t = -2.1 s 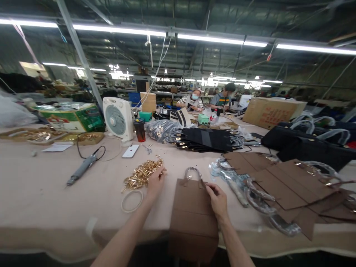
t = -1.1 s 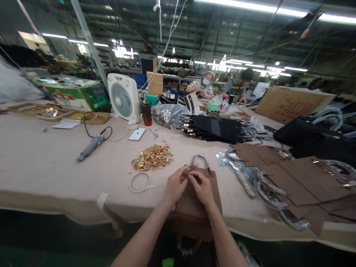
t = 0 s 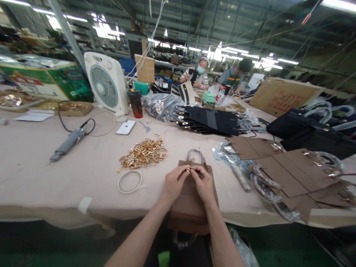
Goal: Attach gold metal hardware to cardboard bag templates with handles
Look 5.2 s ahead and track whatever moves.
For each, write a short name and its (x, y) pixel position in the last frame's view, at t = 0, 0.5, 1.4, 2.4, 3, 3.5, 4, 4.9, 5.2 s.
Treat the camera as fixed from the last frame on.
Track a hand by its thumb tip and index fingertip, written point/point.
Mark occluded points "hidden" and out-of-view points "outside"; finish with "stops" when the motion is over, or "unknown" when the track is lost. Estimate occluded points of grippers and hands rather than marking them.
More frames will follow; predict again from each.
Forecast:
gold metal clasp: (188, 168) (187, 172) (194, 172) (210, 166) (206, 166) (208, 166) (208, 167) (200, 168) (196, 169)
right hand: (192, 170)/(191, 169) (191, 172)/(190, 173) (199, 168)/(191, 167) (211, 166)/(213, 164) (210, 167)/(209, 164) (209, 167)/(209, 163) (209, 168)/(209, 164) (201, 172)/(199, 167) (199, 174)/(196, 166)

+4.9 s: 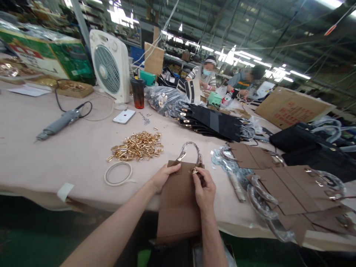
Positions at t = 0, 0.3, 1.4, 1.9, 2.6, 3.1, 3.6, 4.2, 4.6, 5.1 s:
brown bag template with handles: (180, 202) (179, 201) (181, 202) (181, 201) (184, 206) (184, 207) (189, 204) (181, 206) (183, 206) (187, 204)
gold metal clasp: (195, 171) (191, 170) (189, 172) (187, 173) (185, 175) (186, 174) (186, 174) (187, 176) (188, 177) (191, 180)
small gold metal fitting: hidden hidden hidden hidden hidden hidden (155, 151) (175, 145) (199, 149) hidden
left hand: (182, 166)/(186, 167) (182, 166)/(185, 168) (184, 168)/(185, 171) (184, 165)/(183, 171) (177, 174)/(179, 163) (177, 175)/(176, 165) (176, 175)/(176, 174) (177, 169)/(179, 169) (176, 172)/(178, 173) (177, 178)/(183, 173)
right hand: (195, 175)/(194, 169) (194, 176)/(191, 168) (192, 175)/(187, 168) (192, 176)/(186, 167) (199, 182)/(206, 171) (165, 159)/(162, 155) (155, 157)/(155, 155) (178, 141)/(178, 141) (203, 141)/(201, 141) (195, 155)/(195, 156)

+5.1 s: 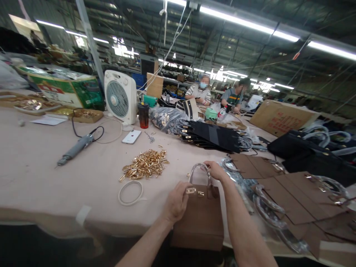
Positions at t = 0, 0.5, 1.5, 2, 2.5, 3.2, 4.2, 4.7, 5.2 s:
brown bag template with handles: (199, 218) (201, 217) (191, 217) (198, 214) (200, 214) (201, 214) (200, 215) (203, 212) (198, 214)
gold metal clasp: (201, 194) (200, 195) hidden hidden hidden hidden hidden (204, 182) (201, 184)
small gold metal fitting: hidden hidden (195, 189) (201, 183) (197, 183) (194, 182) (192, 180) (191, 180) (188, 185)
left hand: (187, 192)/(193, 188) (186, 193)/(191, 189) (181, 180)/(184, 177) (190, 175)/(189, 184) (190, 177)/(191, 182) (189, 177)/(191, 182) (188, 176)/(190, 180) (187, 175)/(189, 177) (176, 166)/(177, 159)
right hand: (201, 169)/(201, 170) (189, 168)/(189, 169) (203, 186)/(202, 182) (203, 187)/(201, 184) (200, 187)/(199, 182) (196, 185)/(196, 180) (195, 182)/(194, 178) (207, 191)/(204, 185) (204, 203)/(199, 201)

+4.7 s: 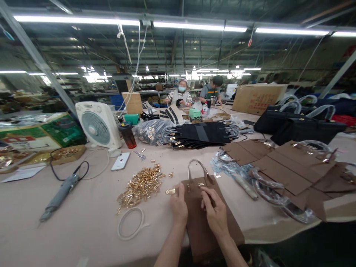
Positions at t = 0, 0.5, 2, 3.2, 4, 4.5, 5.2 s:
small gold metal fitting: hidden hidden (166, 176) (224, 190) (228, 191) (217, 190) (216, 183)
left hand: (182, 185)/(185, 186) (170, 178)/(170, 171) (166, 178)/(166, 178) (226, 190)/(222, 187) (207, 179)/(209, 173) (224, 179)/(223, 178) (216, 196)/(204, 181)
right hand: (205, 194)/(201, 189) (206, 207)/(202, 206) (209, 203)/(207, 202) (225, 195)/(221, 189) (231, 193)/(228, 190) (218, 191)/(216, 189) (216, 183)/(216, 183)

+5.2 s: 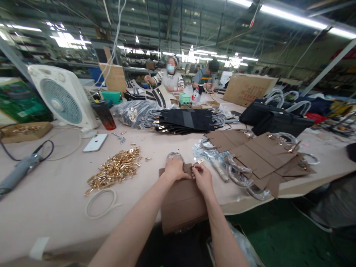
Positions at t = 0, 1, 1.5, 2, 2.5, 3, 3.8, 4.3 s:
left hand: (191, 179)/(182, 166) (191, 177)/(182, 166) (192, 178)/(182, 166) (192, 176)/(182, 166) (190, 176)/(182, 166) (190, 177)/(182, 166) (173, 167)/(169, 156) (170, 168)/(173, 168)
right hand: (193, 167)/(193, 167) (195, 166)/(195, 167) (192, 169)/(192, 169) (192, 171)/(191, 168) (192, 172)/(189, 169) (191, 169)/(197, 160) (199, 169)/(201, 162) (200, 170)/(203, 163)

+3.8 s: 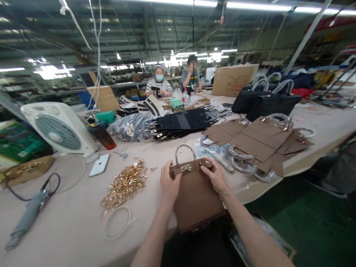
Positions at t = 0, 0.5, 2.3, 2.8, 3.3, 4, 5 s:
brown bag template with handles: (196, 195) (197, 196) (226, 221) (206, 224) (199, 223) (197, 222) (193, 223)
left hand: (178, 171)/(172, 161) (175, 172)/(179, 172) (194, 215)/(205, 196) (175, 185)/(180, 183) (172, 187)/(175, 187) (175, 186)/(176, 185) (194, 184)/(192, 177)
right hand: (203, 167)/(204, 159) (204, 168)/(205, 160) (238, 249)/(250, 217) (228, 233)/(226, 222) (220, 231)/(221, 214) unknown

